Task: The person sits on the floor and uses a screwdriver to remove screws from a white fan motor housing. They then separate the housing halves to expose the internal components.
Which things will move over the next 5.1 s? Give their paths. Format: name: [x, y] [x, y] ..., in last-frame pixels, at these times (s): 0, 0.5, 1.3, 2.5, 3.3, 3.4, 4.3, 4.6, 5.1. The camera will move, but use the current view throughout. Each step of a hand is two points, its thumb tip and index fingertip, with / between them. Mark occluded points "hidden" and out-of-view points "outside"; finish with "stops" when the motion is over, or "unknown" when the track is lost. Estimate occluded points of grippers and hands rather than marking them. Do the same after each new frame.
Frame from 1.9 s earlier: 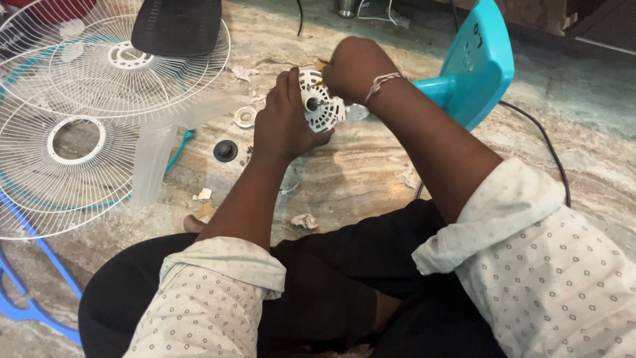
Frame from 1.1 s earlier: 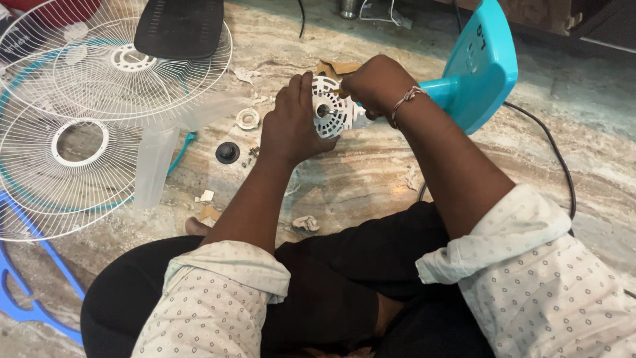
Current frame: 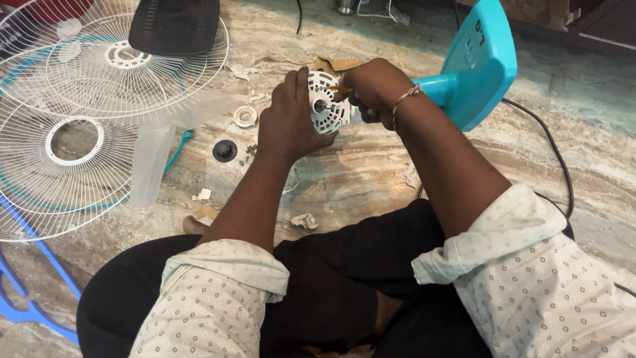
yellow-handled screwdriver: [340, 89] [338, 92] [336, 91] [334, 93] [330, 84] [327, 84] [330, 82] [325, 81] [327, 78]
left hand: [331, 137]/[300, 68] [330, 137]/[300, 68] [331, 137]/[297, 66] [337, 132]/[300, 48] [331, 133]/[299, 65] [330, 135]/[297, 66] [329, 131]/[296, 64] [330, 135]/[302, 67] [326, 134]/[290, 66]
right hand: [339, 87]/[340, 99] [342, 83]/[334, 98] [340, 81]/[332, 100] [344, 84]/[331, 99] [334, 85]/[343, 92] [332, 85]/[345, 89] [332, 81]/[335, 84] [329, 78]/[324, 77] [318, 84]/[324, 82]

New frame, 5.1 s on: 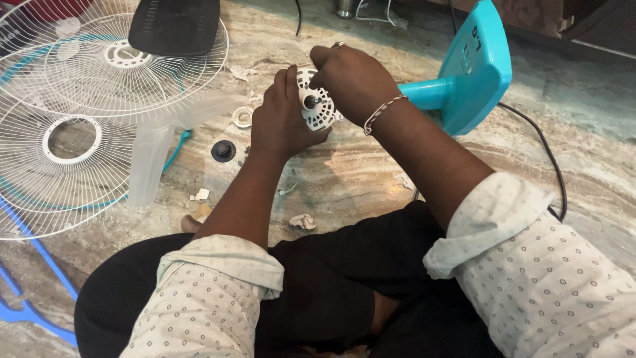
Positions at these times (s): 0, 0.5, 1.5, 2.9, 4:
yellow-handled screwdriver: [326, 78] [329, 74] [331, 66] [326, 62] [316, 57]
right hand: [317, 85]/[323, 82] [318, 81]/[331, 68] [320, 59]/[330, 56] [317, 67]/[319, 50] [308, 66]/[303, 38]

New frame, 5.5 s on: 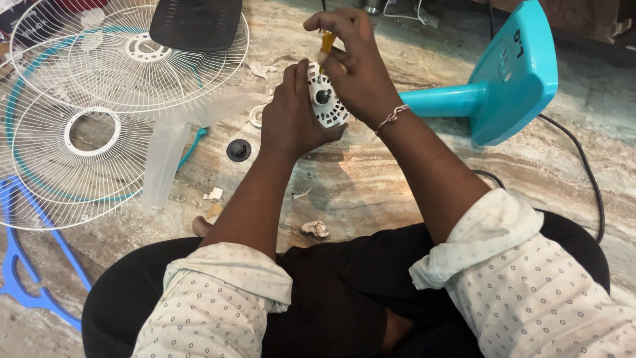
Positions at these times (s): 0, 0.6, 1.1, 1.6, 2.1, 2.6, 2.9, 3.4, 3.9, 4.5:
right hand: [324, 58]/[313, 29] [332, 52]/[318, 17] [322, 57]/[325, 22] [313, 56]/[298, 27] [333, 47]/[322, 15] [317, 55]/[319, 33] [341, 49]/[332, 14] [340, 58]/[331, 17] [323, 53]/[314, 18] [334, 52]/[321, 16]

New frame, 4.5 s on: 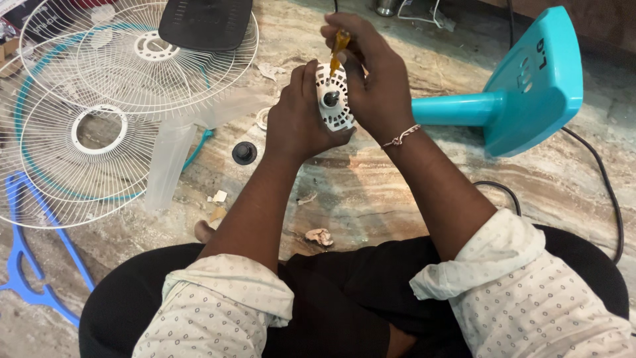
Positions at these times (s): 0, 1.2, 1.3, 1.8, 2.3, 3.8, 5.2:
yellow-handled screwdriver: [339, 51] [333, 58] [336, 58] [333, 58] [337, 60] [376, 81] [375, 84]
left hand: [349, 134]/[312, 61] [348, 132]/[311, 59] [348, 132]/[310, 59] [347, 131]/[310, 57] [349, 131]/[309, 57] [326, 92]/[327, 73] [327, 75]/[316, 67]
right hand: [344, 57]/[331, 19] [338, 64]/[327, 37] [339, 58]/[330, 33] [342, 69]/[322, 34] [341, 68]/[326, 37] [363, 80]/[368, 66] [355, 84]/[365, 72]

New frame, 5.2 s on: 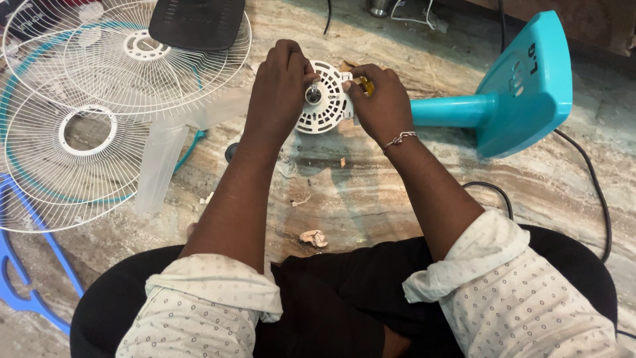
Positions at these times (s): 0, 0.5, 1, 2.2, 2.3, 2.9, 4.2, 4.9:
yellow-handled screwdriver: [366, 87] [364, 83] [366, 84] [361, 85] [361, 86] [361, 85] [348, 61] [340, 61]
small metal screw: [312, 80] [281, 66] [282, 116] hidden hidden hidden hidden hidden
left hand: [318, 77]/[306, 69] [281, 64]/[273, 69] [279, 113]/[283, 119] [293, 163]/[290, 166] [289, 136]/[285, 140] [341, 121]/[308, 61] [339, 110]/[319, 68] [337, 113]/[318, 69]
right hand: [345, 86]/[355, 74] [348, 85]/[356, 75] [348, 85]/[356, 74] [345, 88]/[353, 76] [343, 88]/[352, 76] [348, 86]/[357, 78] [336, 62]/[344, 45] [334, 66]/[329, 38]

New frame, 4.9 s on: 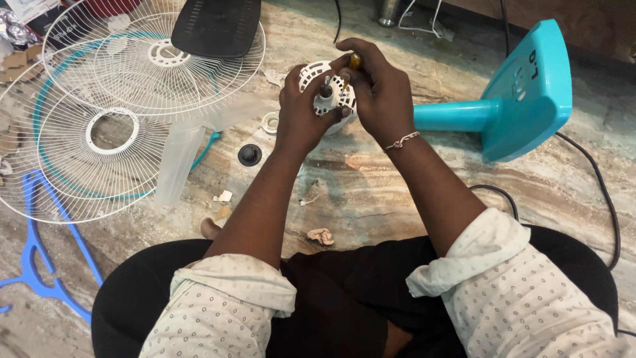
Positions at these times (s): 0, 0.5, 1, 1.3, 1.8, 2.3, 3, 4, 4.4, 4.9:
right hand: [347, 70]/[343, 43] [349, 64]/[343, 36] [334, 75]/[337, 45] [338, 69]/[348, 34] [346, 77]/[335, 43] [340, 70]/[350, 39] [350, 71]/[343, 25] [351, 70]/[342, 29] [343, 64]/[350, 27] [353, 65]/[345, 21]

